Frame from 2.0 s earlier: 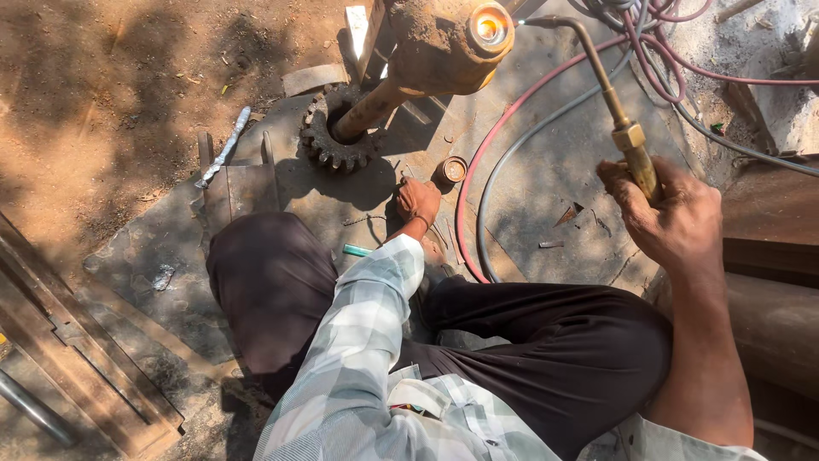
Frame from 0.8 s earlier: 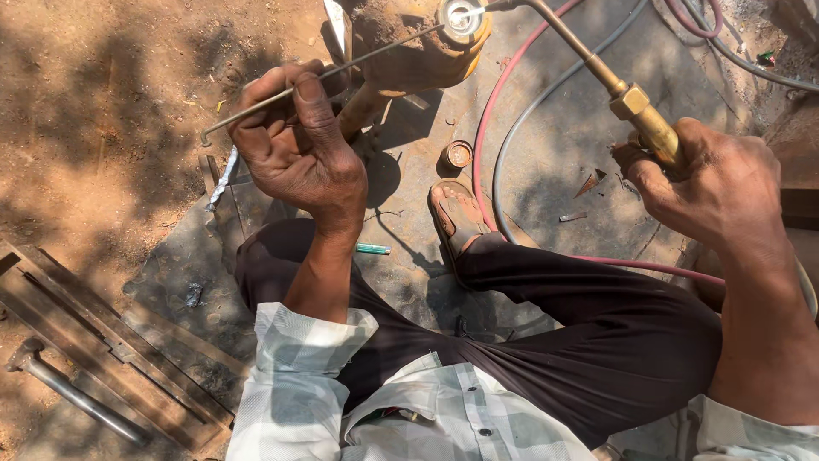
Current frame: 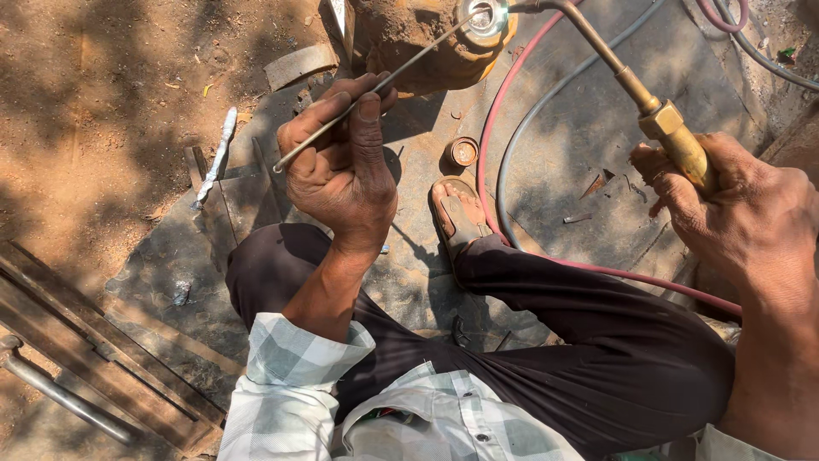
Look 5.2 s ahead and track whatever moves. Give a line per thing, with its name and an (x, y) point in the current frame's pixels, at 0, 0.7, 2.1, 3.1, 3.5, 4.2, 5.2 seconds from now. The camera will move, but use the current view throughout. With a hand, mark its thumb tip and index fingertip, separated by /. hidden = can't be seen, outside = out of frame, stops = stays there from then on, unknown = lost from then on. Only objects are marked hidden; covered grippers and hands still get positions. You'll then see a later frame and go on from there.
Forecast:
brass gas welding torch: (660, 120) (658, 120) (656, 126) (642, 129) (643, 130) (652, 132) (654, 131)
thin metal filler rod with bent end: (376, 88) (382, 90) (388, 94) (395, 89) (396, 92) (392, 95) (391, 99)
left hand: (366, 98)/(338, 90) (376, 103)/(348, 89) (380, 101)/(357, 82) (387, 105)/(370, 84) (387, 112)/(369, 95) (383, 120)/(365, 104) (389, 120)/(368, 106)
right hand: (656, 170)/(656, 139) (659, 175)/(662, 147) (655, 172)/(662, 156) (639, 169)/(647, 152) (647, 174)/(651, 155) (640, 171)/(666, 184) (650, 181)/(663, 150)

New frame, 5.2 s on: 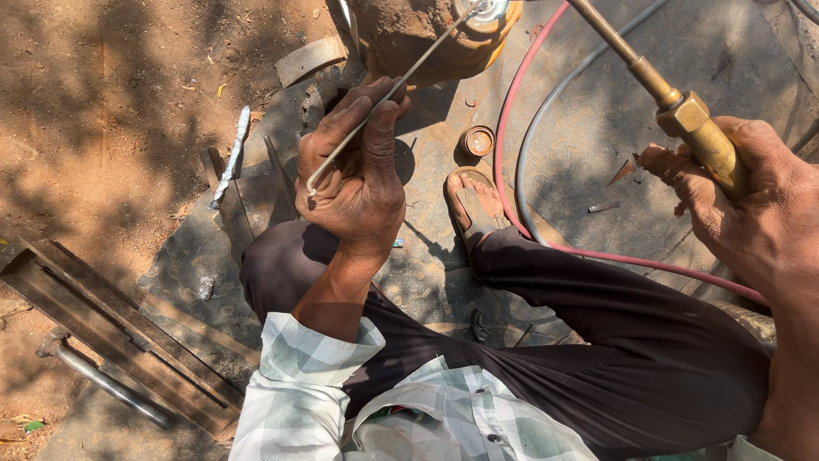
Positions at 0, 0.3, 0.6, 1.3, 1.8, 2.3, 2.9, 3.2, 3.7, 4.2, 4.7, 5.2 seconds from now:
thin metal filler rod with bent end: (388, 95) (391, 96) (391, 96) (394, 93) (396, 94) (401, 94) stops
left hand: (386, 116)/(364, 103) (391, 121)/(369, 108) (390, 119)/(369, 107) (391, 121)/(369, 105) (393, 120)/(375, 107) stops
right hand: (678, 169)/(694, 134) (682, 164)/(690, 133) (682, 167)/(692, 147) (677, 162)/(686, 137) (672, 158)/(682, 137) (674, 156)/(684, 138) (675, 158)/(680, 142) (671, 159)/(676, 139) (678, 167)/(683, 148) (674, 162)/(680, 143) (679, 163)/(680, 136) (675, 162)/(676, 137)

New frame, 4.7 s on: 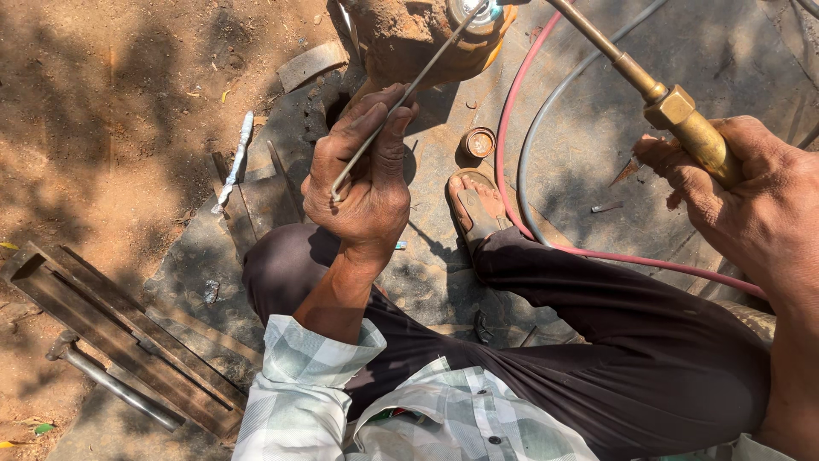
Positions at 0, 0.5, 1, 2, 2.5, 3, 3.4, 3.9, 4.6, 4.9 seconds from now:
right hand: (678, 161)/(679, 134) (675, 160)/(675, 135) (678, 163)/(678, 140) (671, 167)/(715, 183) (677, 175)/(705, 177) (667, 175)/(703, 183) (672, 165)/(697, 164) (669, 159)/(683, 135) (676, 161)/(690, 141) (681, 163)/(688, 134)

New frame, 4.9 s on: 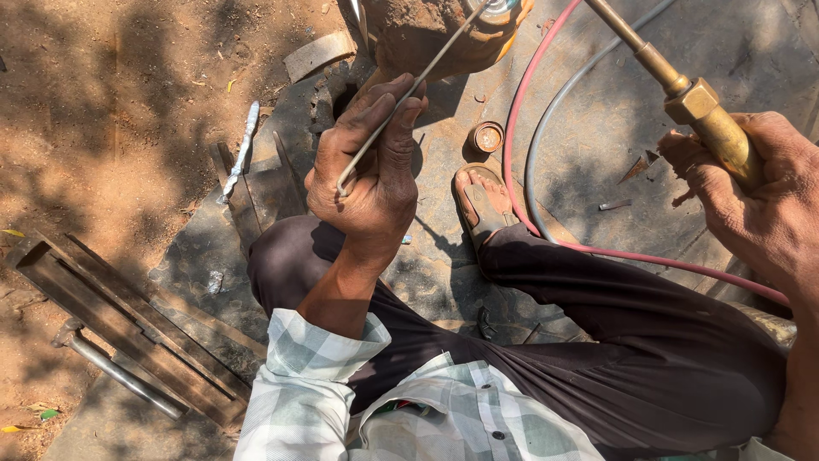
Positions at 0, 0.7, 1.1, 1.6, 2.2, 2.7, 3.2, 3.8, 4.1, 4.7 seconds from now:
brass gas welding torch: (691, 101) (688, 103) (687, 93) (677, 87) (673, 84) (687, 94) (692, 105) (687, 109) (679, 111) (691, 108)
thin metal filler rod with bent end: (411, 91) (410, 90) (404, 92) (391, 98) (391, 97) (393, 93) (393, 92) stops
left hand: (408, 116)/(389, 103) (408, 115)/(395, 101) (400, 119)/(382, 103) (384, 123)/(358, 111) (385, 122)/(359, 109) (392, 118)/(365, 108) (391, 118)/(369, 105) stops
right hand: (697, 161)/(705, 131) (686, 159)/(698, 136) (679, 150)/(702, 140) (663, 140)/(690, 123) (678, 145)/(690, 112) (681, 144)/(698, 119) (692, 164)/(704, 142) (680, 164)/(702, 143) (675, 162)/(691, 139) (680, 161)/(707, 145)

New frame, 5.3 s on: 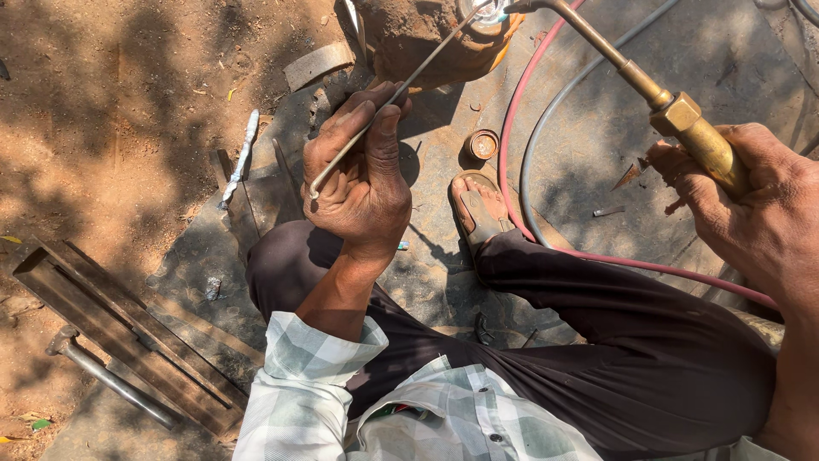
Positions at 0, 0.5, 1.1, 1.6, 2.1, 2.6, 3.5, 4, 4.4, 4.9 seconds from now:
brass gas welding torch: (674, 114) (673, 115) (672, 114) (676, 111) (673, 116) (673, 106) (663, 108) (701, 106) (706, 81) (699, 71)
thin metal filler rod with bent end: (395, 95) (396, 94) (395, 97) (399, 96) (398, 96) (398, 96) (394, 96) (387, 97) (354, 53) (354, 58)
left hand: (389, 123)/(368, 109) (388, 120)/(370, 110) (389, 123)/(370, 109) (393, 124)/(375, 111) (392, 121)/(375, 111) (394, 121)/(376, 111) (385, 122)/(361, 112) (385, 118)/(363, 107) (372, 60)/(340, 41) (362, 70)/(340, 44)
right hand: (671, 162)/(686, 140) (673, 163)/(686, 139) (679, 169)/(688, 141) (675, 166)/(691, 147) (675, 169)/(686, 141) (673, 160)/(682, 129) (676, 174)/(701, 144) (697, 173)/(729, 168) (733, 168)/(713, 141) (722, 141)/(748, 137)

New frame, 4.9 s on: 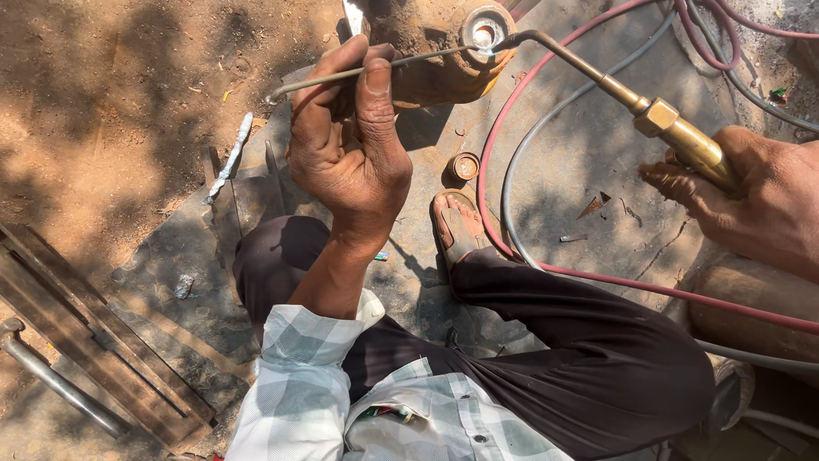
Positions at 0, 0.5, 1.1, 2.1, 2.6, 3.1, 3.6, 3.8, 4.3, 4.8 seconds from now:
thin metal filler rod with bent end: (372, 68) (375, 68) (379, 69) (381, 70) (385, 71) (388, 71) (396, 70) (399, 70) (404, 70) (407, 70)
left hand: (378, 79)/(362, 55) (377, 76)/(355, 56) (379, 82)/(358, 55) (385, 82)/(363, 57) (386, 81)/(371, 60) (388, 85)/(373, 66) (394, 84)/(380, 65) (398, 84)/(384, 65) (401, 85)/(388, 68) (404, 85)/(393, 70)
right hand: (673, 176)/(693, 175) (672, 174)/(669, 160) (666, 175)/(667, 163) (667, 174)/(667, 162) (665, 173)/(665, 161) (668, 173)/(666, 161) (665, 168)/(665, 158) stops

